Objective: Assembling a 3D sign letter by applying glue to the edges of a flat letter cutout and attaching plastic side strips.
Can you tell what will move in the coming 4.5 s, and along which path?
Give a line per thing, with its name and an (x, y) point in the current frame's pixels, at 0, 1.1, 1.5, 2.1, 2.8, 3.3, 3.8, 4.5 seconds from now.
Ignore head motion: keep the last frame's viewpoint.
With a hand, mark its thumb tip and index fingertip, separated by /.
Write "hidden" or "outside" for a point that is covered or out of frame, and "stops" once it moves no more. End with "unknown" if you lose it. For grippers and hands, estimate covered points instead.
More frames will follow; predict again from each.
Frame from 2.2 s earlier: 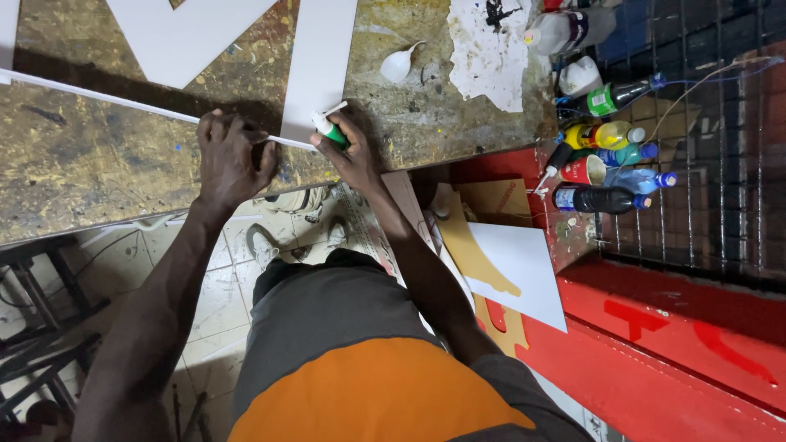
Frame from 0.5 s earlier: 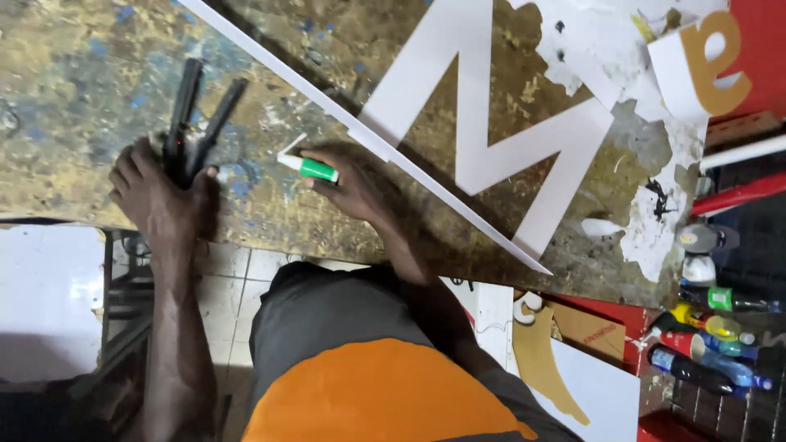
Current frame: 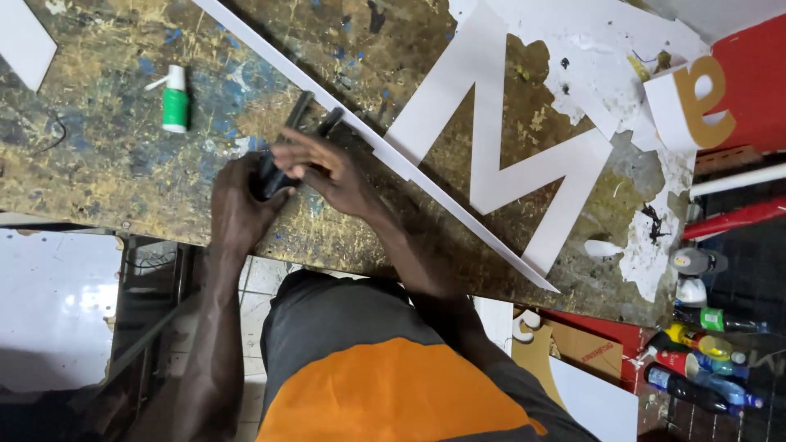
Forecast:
long white plastic strip: (383, 147) (383, 147) (383, 147) (371, 202) (379, 237) stops
black hair straightener: (285, 153) (578, 267) (687, 330) (651, 316) (632, 283) (618, 276) stops
left hand: (297, 195)/(263, 161) (558, 267)/(560, 252) (606, 319)/(599, 314) (509, 265)/(517, 258) (534, 272)/(550, 247) (537, 266)/(560, 245) stops
right hand: (296, 170)/(282, 129) (569, 308)/(613, 282) (684, 347)/(706, 330) (656, 319)/(654, 305) (657, 311)/(630, 280) (639, 304)/(617, 275) (646, 304)/(620, 276) (648, 308)/(620, 279)

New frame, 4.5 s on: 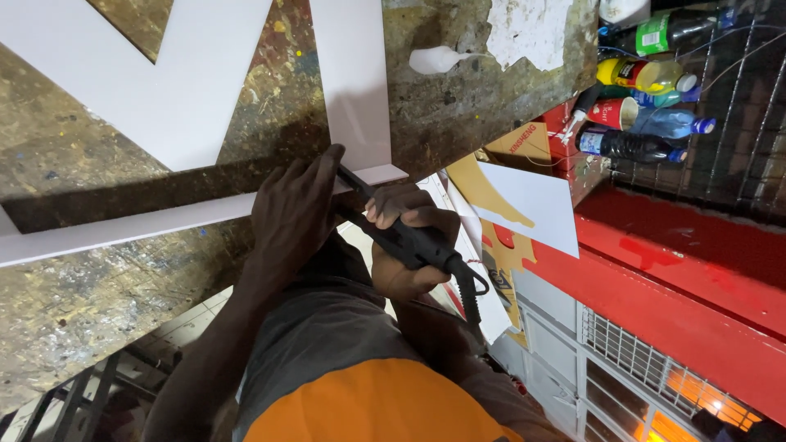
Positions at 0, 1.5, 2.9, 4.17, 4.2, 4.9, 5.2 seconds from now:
long white plastic strip: (160, 221) (159, 225) (150, 245) (179, 287) (180, 288) (169, 292) (164, 273)
black hair straightener: (398, 231) (394, 237) (386, 211) (363, 183) (364, 183) (359, 174) (369, 193)
left hand: (334, 199)/(341, 149) (335, 201)/(344, 151) (330, 179)/(323, 148) (328, 187)/(334, 158) (328, 188)/(335, 159) (331, 192)/(332, 169) (329, 187)/(328, 154)
right hand: (451, 283)/(409, 225) (435, 292)/(397, 231) (360, 237)/(376, 176) (358, 213)/(372, 158) (359, 215)/(372, 160) (387, 190)/(386, 152) (367, 235)/(386, 174)

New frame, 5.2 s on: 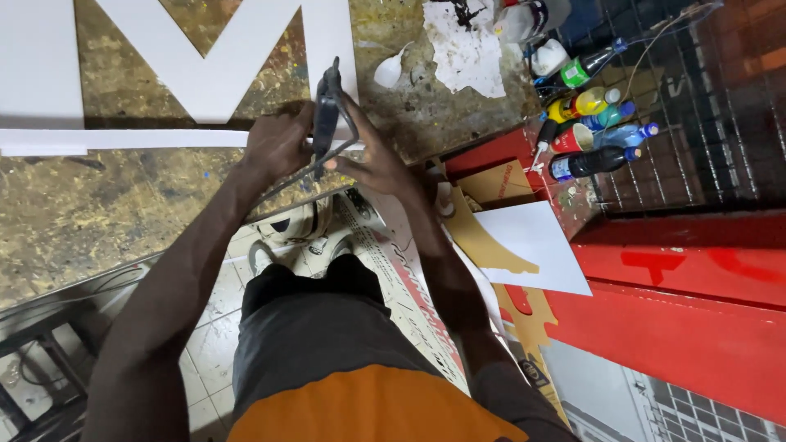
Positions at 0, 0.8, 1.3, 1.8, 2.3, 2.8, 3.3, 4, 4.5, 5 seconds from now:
left hand: (309, 151)/(310, 125) (310, 145)/(311, 125) (309, 149)/(307, 125) (311, 154)/(303, 147) (308, 156)/(303, 149) (309, 156)/(301, 151) (304, 146)/(296, 149) (312, 155)/(293, 155) (301, 156)/(293, 149) (300, 164)/(293, 157)
right hand: (328, 162)/(337, 100) (320, 143)/(331, 94) (328, 131)/(331, 99) (328, 131)/(343, 98) (320, 131)/(332, 99) (325, 133)/(332, 101) (315, 137)/(332, 97) (325, 134)/(329, 86) (312, 134)/(331, 96) (318, 139)/(332, 99)

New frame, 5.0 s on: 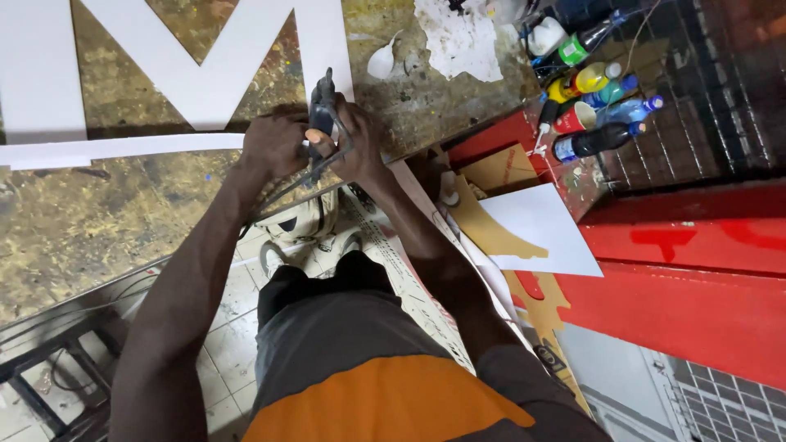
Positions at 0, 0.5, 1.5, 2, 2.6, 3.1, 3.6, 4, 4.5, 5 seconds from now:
long white plastic strip: (160, 144) (150, 133) (142, 110) (153, 52) (146, 24) (98, 22) (132, 40) (164, 64) (107, 69) (65, 65)
white letter M cutout: (211, 71) (211, 71) (211, 71) (211, 71) (211, 71) (211, 71) (211, 71) (211, 62) (177, 50) (156, 61)
black hair straightener: (321, 119) (306, 113) (324, 133) (329, 156) (353, 148) (133, 186) (130, 181) (130, 181) (130, 181) (141, 159)
left hand: (300, 159)/(293, 153) (303, 142)/(295, 140) (228, 138)/(229, 125) (241, 111)/(241, 90) (218, 106)/(204, 61) outside (243, 130)/(267, 112) (258, 127)/(264, 114) (246, 108)/(242, 85) (154, 174)/(80, 136)
right hand: (314, 132)/(326, 91) (300, 136)/(317, 87) (316, 143)/(323, 102) (311, 184)/(337, 128) (302, 133)/(312, 109) (160, 179)/(98, 197) (322, 164)/(337, 151) (337, 153)/(336, 133) (342, 105)/(333, 88) (295, 119)/(309, 78)

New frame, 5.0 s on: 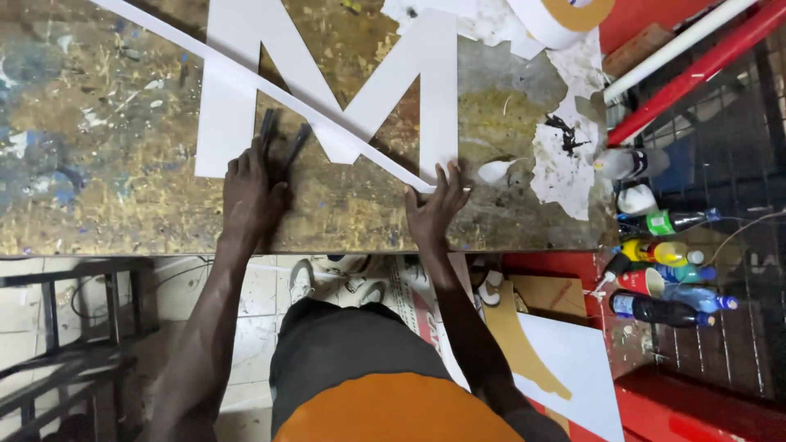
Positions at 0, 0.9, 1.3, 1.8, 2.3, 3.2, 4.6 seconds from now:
long white plastic strip: (276, 93) (282, 95) (299, 97) (294, 105) (289, 105) (414, 127) (412, 144)
black hair straightener: (270, 166) (176, 177) (160, 134) (124, 133) (122, 215) hidden hidden
left hand: (286, 188)/(256, 141) (196, 214)/(159, 196) (161, 161)/(138, 143) (143, 173)/(141, 164) (331, 152)/(343, 134) (417, 149)/(414, 141) (419, 194)/(408, 194)
right hand: (407, 189)/(438, 167) (413, 182)/(437, 162) (413, 183)/(435, 164) (396, 188)/(411, 173) (402, 202)/(413, 198) (429, 197)/(422, 203) (440, 199)/(436, 195)

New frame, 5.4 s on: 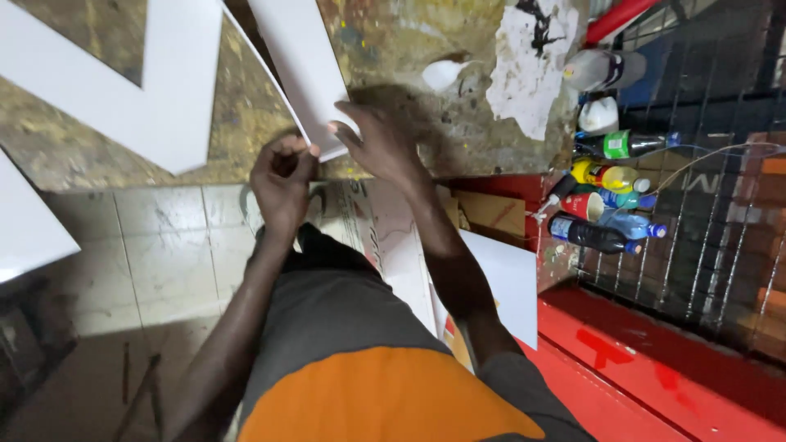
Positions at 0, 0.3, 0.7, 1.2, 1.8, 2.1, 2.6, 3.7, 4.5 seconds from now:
long white plastic strip: (268, 74) (236, 28) (262, 20) (270, 46) (265, 42) (262, 42) (279, 65) (281, 77) (265, 44)
white glue squeeze bottle: (442, 75) (442, 75) (442, 75) (442, 75) (442, 75) (432, 72) (378, 108) (360, 121) (396, 89)
left hand: (314, 144)/(298, 138) (313, 149)/(300, 143) (313, 145)/(301, 139) (318, 139)/(295, 125) (319, 146)/(286, 133) (321, 146)/(285, 132) (320, 147)/(284, 129) (315, 146)/(278, 133) (321, 149)/(273, 128)
right hand: (336, 127)/(329, 101) (263, 99)/(257, 60) (285, 69)/(278, 42) (297, 99)/(291, 78) (459, 97)/(489, 92) (424, 85)/(438, 68) (360, 115)/(366, 92) (348, 132)/(350, 115) (393, 92)/(402, 83)

